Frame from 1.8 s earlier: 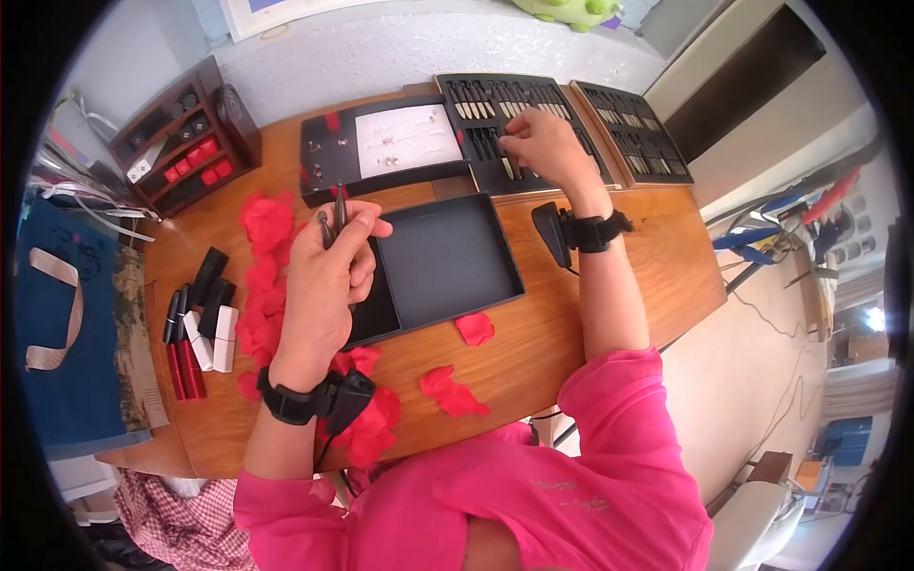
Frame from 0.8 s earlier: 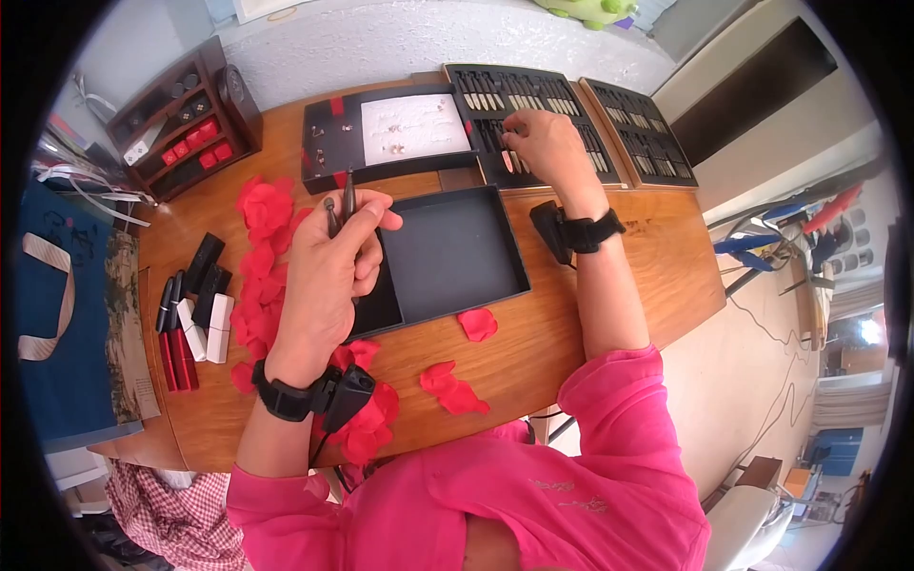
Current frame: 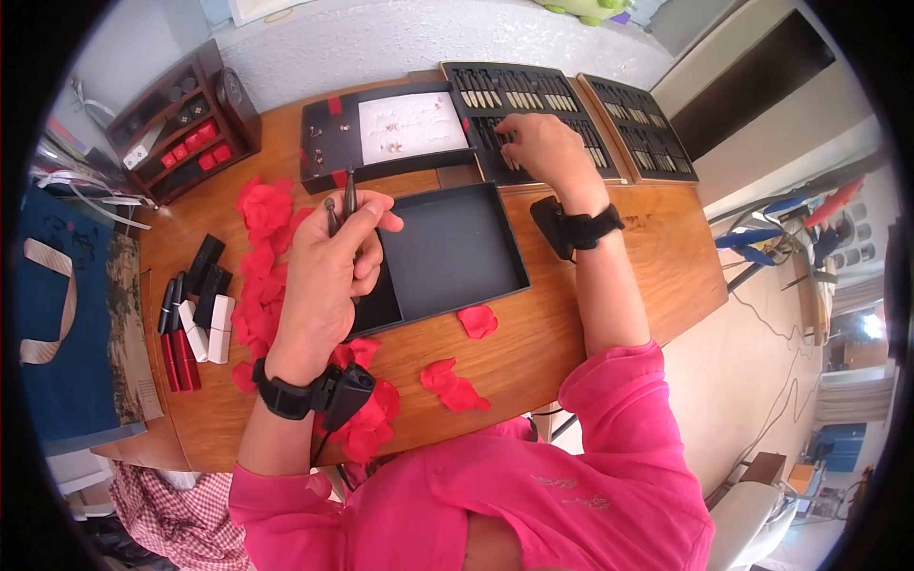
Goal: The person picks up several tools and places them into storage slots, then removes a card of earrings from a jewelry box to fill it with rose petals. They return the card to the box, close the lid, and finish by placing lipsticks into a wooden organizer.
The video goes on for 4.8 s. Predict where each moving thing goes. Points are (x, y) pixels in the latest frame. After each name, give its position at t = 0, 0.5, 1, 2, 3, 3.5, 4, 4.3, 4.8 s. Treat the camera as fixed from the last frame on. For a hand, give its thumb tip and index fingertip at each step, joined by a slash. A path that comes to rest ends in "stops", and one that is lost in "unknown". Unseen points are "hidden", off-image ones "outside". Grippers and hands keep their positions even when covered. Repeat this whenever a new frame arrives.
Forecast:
slim dark metal-tipped tool: (350, 197) (352, 197) (355, 248) (414, 153) (522, 82) (505, 153) (499, 152) stops
left hand: (373, 200)/(385, 202) (373, 203)/(387, 204) (356, 184)/(392, 189) (393, 204)/(399, 194) (372, 196)/(382, 190) (373, 199)/(383, 192) unknown
right hand: (513, 148)/(505, 128) (515, 161)/(503, 132) (504, 133)/(501, 115) (414, 138)/(415, 157) (523, 97)/(525, 90) (500, 139)/(506, 131) (497, 136)/(501, 130) (497, 141)/(496, 124) (502, 153)/(490, 124)

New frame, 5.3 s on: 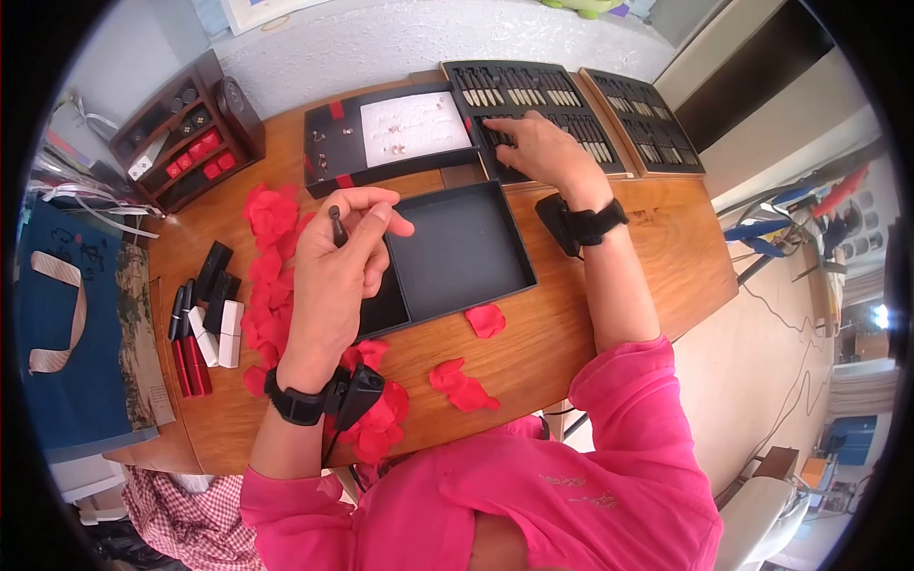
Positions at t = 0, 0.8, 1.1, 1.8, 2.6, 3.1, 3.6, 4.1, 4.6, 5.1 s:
slim dark metal-tipped tool: (345, 239) (363, 261) (382, 228) (392, 202) (510, 121) (491, 146) stops
right hand: (504, 152)/(491, 121) (384, 241)/(387, 222) (388, 186)/(403, 191) (392, 180)/(410, 171) (511, 109)/(524, 100) (490, 129)/(497, 121) (493, 133)/(489, 116) (497, 153)/(489, 125) (497, 156)/(489, 125) (519, 93)/(522, 72)

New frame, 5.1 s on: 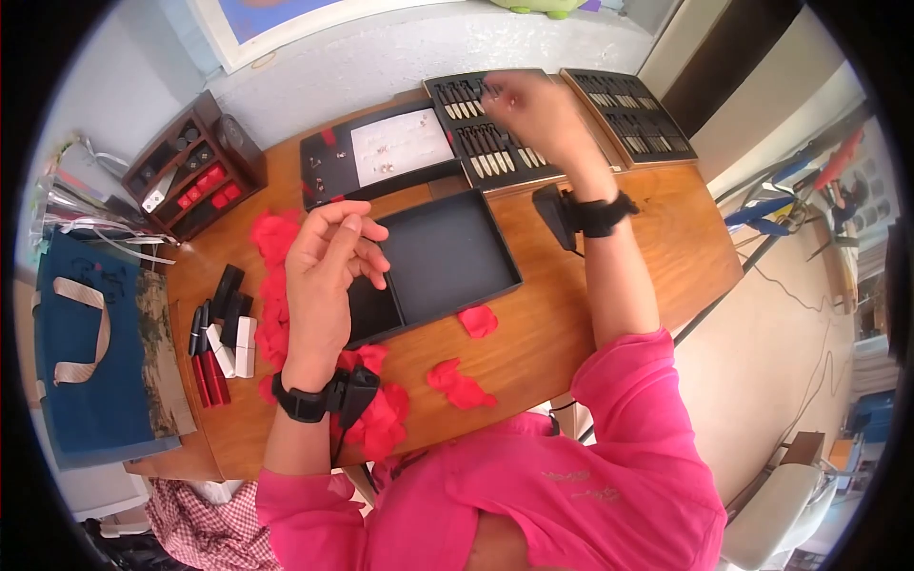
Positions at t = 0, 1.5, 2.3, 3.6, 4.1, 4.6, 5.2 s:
red rose petals: (274, 300) (283, 359) (262, 365) (280, 368) stops
black two-compartment box: (431, 263) (431, 263) (431, 263) (462, 369) (434, 367) stops
black box lid with red ribbon: (380, 156) (380, 156) (380, 156) (380, 156) (380, 156) (376, 155) (378, 190)
left hand: (351, 218)/(366, 210) (343, 429)/(352, 404) (228, 307)/(195, 277) (404, 461)/(396, 445) (378, 468)/(355, 418) (317, 224)/(308, 202) (306, 262)/(294, 259)
right hand: (488, 103)/(489, 83) (443, 406)/(405, 361) (275, 291)/(257, 272) (557, 365)/(568, 358) (533, 348)/(545, 326) (452, 177)/(447, 161) (473, 209)/(474, 202)

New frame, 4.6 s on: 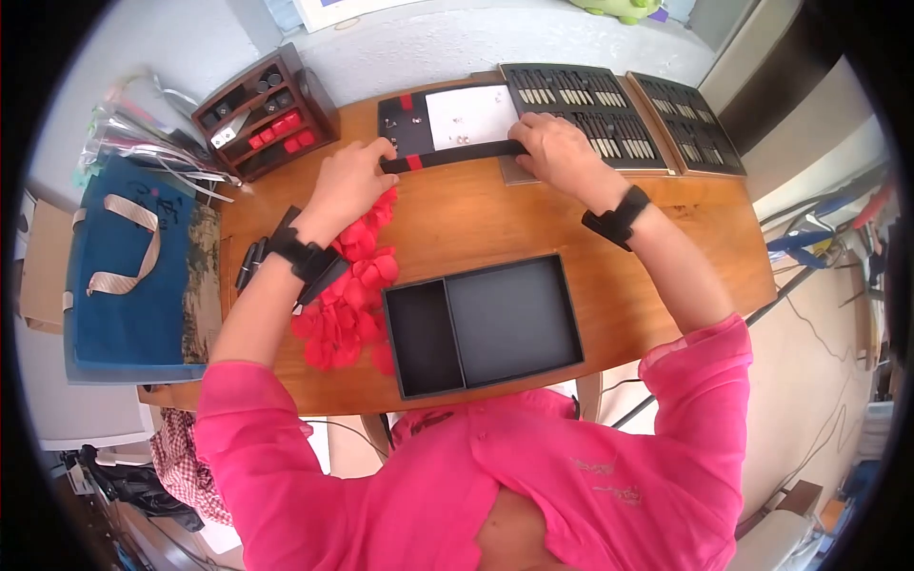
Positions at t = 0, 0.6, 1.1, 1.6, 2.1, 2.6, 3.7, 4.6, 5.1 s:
black box lid with red ribbon: (451, 124) (454, 154) (467, 215) stops
white earring card: (473, 116) (473, 116) (473, 116) (497, 213) (498, 209) (383, 165) (319, 186) stops
certificate in clear plastic bag: hidden hidden hidden hidden hidden (494, 217) (486, 178) (508, 335) (511, 338)
left hand: (391, 177)/(384, 156) (380, 207)/(370, 201) (390, 276)/(385, 271) (448, 217)/(427, 193) (462, 191)/(449, 188) (314, 166)/(330, 161) (254, 207)/(273, 193) stops
right hand: (523, 154)/(520, 138) (544, 182)/(546, 175) (565, 249)/(556, 242) (559, 170)/(550, 158) (556, 181)/(549, 167) (572, 170)/(567, 157) (511, 168)/(506, 160) (523, 305)/(513, 293) (522, 295)/(511, 284)

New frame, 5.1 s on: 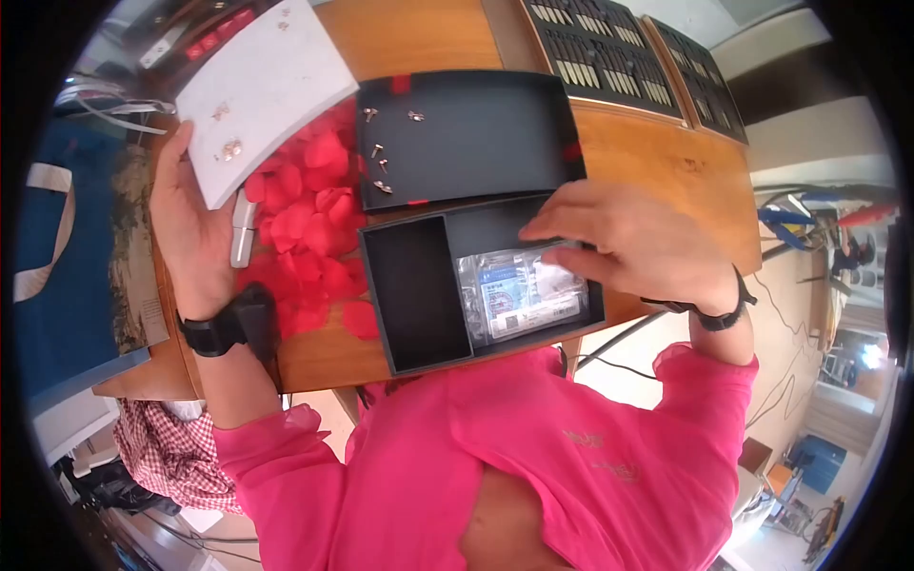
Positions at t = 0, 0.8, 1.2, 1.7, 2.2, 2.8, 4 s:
white earring card: (264, 100) (261, 101) (258, 100) (286, 101) (318, 106) (355, 110) (365, 110)
small gold earring: (417, 117) (408, 113) (423, 114) (490, 72) (508, 88) (506, 70) (492, 95)
left hand: (182, 126)/(209, 108) (190, 129)/(214, 110) (189, 130)/(213, 110) (208, 125)/(231, 110) (230, 123)/(253, 115) (263, 120)/(278, 108) (282, 125)/(295, 104)
right hand: (559, 246)/(543, 229) (422, 116)/(420, 110) (440, 114)/(433, 106) (515, 58)/(492, 70) (516, 67)/(501, 73) (524, 64)/(500, 68) (506, 89)/(486, 85)

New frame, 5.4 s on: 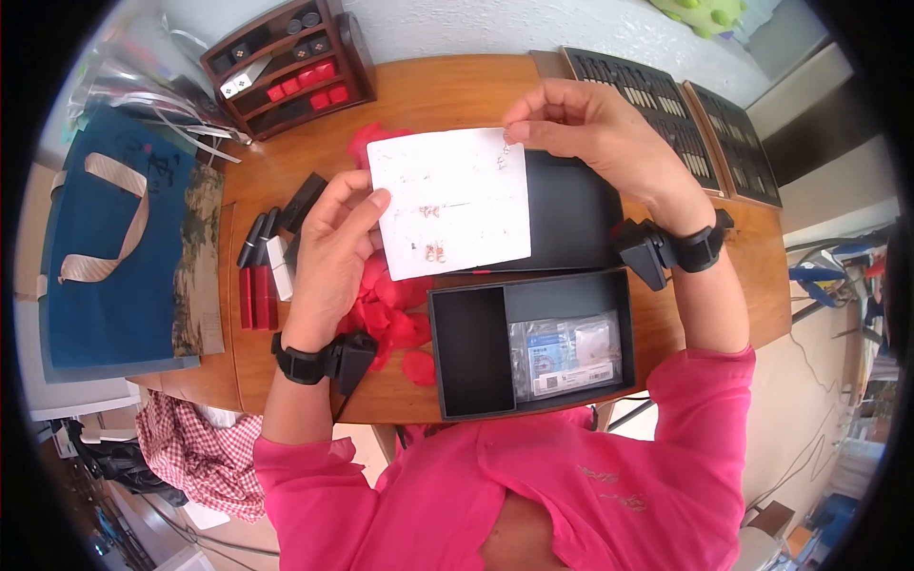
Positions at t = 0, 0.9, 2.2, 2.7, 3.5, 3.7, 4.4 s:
white earring card: (451, 201) (455, 208) (454, 213) (455, 217) (457, 226) stops
small gold earring: (506, 136) (464, 147) (468, 155) (462, 159) (464, 165) stops
left hand: (377, 192)/(387, 178) (383, 193)/(391, 180) (386, 195)/(394, 183) (389, 202)/(392, 181) (403, 217)/(401, 171) (401, 217)/(402, 168) (395, 221)/(406, 169)
right hand: (518, 135)/(507, 133) (472, 145)/(463, 147) (471, 153)/(465, 156) (471, 155)/(462, 159) (471, 163)/(465, 161) stops

